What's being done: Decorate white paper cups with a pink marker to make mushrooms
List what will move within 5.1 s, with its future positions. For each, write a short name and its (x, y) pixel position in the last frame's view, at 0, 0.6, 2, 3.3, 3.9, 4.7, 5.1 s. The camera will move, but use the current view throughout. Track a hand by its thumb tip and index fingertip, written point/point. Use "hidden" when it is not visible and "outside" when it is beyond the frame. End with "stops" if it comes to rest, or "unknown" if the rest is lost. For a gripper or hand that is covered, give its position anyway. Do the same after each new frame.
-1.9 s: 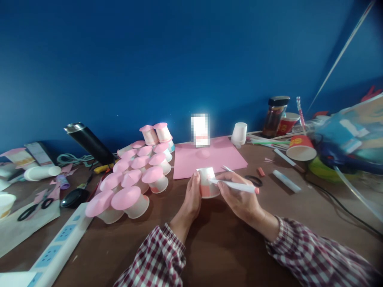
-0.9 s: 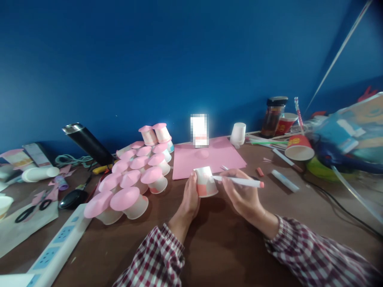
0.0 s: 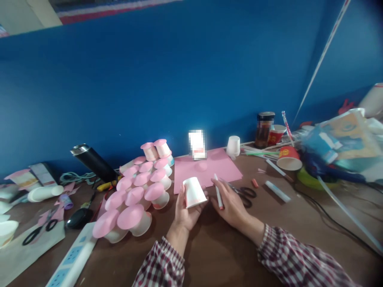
white paper cup with pink marking: (194, 193) (193, 193) (195, 193) (197, 196) (221, 209) (215, 214) (215, 213)
pink marker with white barrel: (218, 193) (225, 191) (254, 176) (247, 178) stops
translucent glue tube: (278, 191) (278, 191) hidden (273, 186) (267, 185) (250, 212) (243, 209)
left hand: (185, 184)/(197, 183) (183, 184)/(195, 181) (185, 184)/(192, 183) (187, 187)/(196, 185) (220, 213)/(212, 196) (221, 223)/(211, 199) (223, 223)/(213, 201)
right hand: (215, 197)/(211, 181) (218, 191)/(218, 177) (256, 179)/(257, 179) (268, 185)/(272, 181) (275, 187)/(269, 184) (248, 213)/(246, 209) (241, 208)/(239, 205)

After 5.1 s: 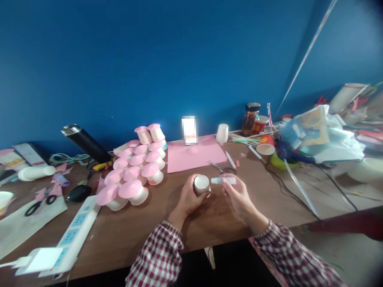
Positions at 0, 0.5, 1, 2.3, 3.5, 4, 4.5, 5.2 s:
right hand: (222, 179)/(221, 178) (217, 176)/(216, 179) (217, 177)/(217, 178) (222, 176)/(222, 176) (217, 183)/(217, 179) (216, 185)/(215, 181) (217, 182)/(216, 179) (218, 177)/(220, 182)

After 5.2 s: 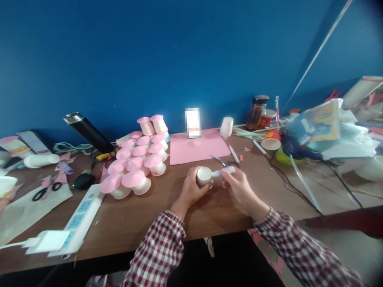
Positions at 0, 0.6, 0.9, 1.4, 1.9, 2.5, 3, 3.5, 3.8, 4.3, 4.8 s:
translucent glue tube: (223, 172) (223, 173) (224, 174) (222, 175) (224, 174) (225, 182) (225, 176) (224, 172) stops
right hand: (222, 169)/(224, 175) (220, 171)/(222, 174) (221, 173)/(223, 174) (218, 176)/(218, 175) (221, 176)/(221, 173) (223, 184)/(222, 180) (223, 178)/(223, 175) (222, 169)/(223, 174) (222, 168)/(225, 175) stops

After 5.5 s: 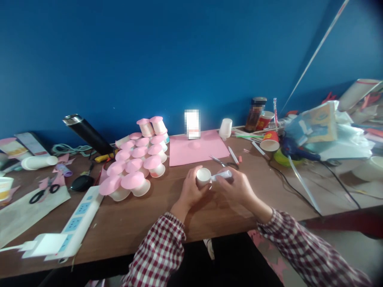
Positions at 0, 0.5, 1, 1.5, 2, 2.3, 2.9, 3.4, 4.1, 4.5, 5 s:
translucent glue tube: (221, 175) (222, 172) (222, 175) (220, 179) (224, 174) (226, 173) (226, 176) (218, 185) (220, 189) (220, 183) (221, 184)
right hand: (218, 176)/(219, 176) (219, 174)/(219, 171) (221, 178)/(219, 172) (221, 184)/(215, 177) (223, 176)/(222, 172) (225, 172)/(226, 177) (224, 179)/(223, 173) (220, 187)/(211, 176) (223, 189)/(212, 181) (221, 185)/(214, 176) (219, 186)/(216, 177)

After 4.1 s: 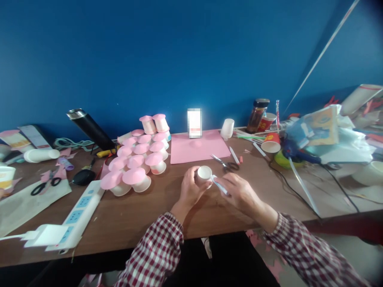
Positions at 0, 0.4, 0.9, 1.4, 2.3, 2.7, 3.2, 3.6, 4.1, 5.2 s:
translucent glue tube: (221, 187) (221, 181) (221, 182) (221, 180) (222, 181) (222, 178) (220, 179) (220, 175) (221, 174) (253, 158)
right hand: (223, 188)/(213, 179) (222, 184)/(215, 174) (219, 184)/(217, 175) (218, 183)/(216, 175) (222, 184)/(216, 176) (220, 181)/(218, 175) (219, 182)/(214, 174) (217, 178)/(214, 173) (218, 178)/(215, 172) (252, 160)/(252, 155)

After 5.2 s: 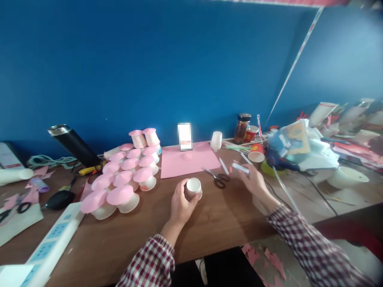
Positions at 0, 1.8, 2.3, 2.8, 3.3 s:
pink paper mushroom cap: (187, 156) (186, 153) (196, 178) (206, 204) (202, 213)
left hand: (198, 193)/(189, 181) (184, 187)/(177, 175) (179, 187)/(181, 182) (196, 204)/(198, 203) (202, 211)/(199, 203)
right hand: (240, 170)/(240, 166) (189, 155)/(187, 152) (197, 184)/(194, 181) (208, 209)/(203, 195) (216, 198)/(211, 186)

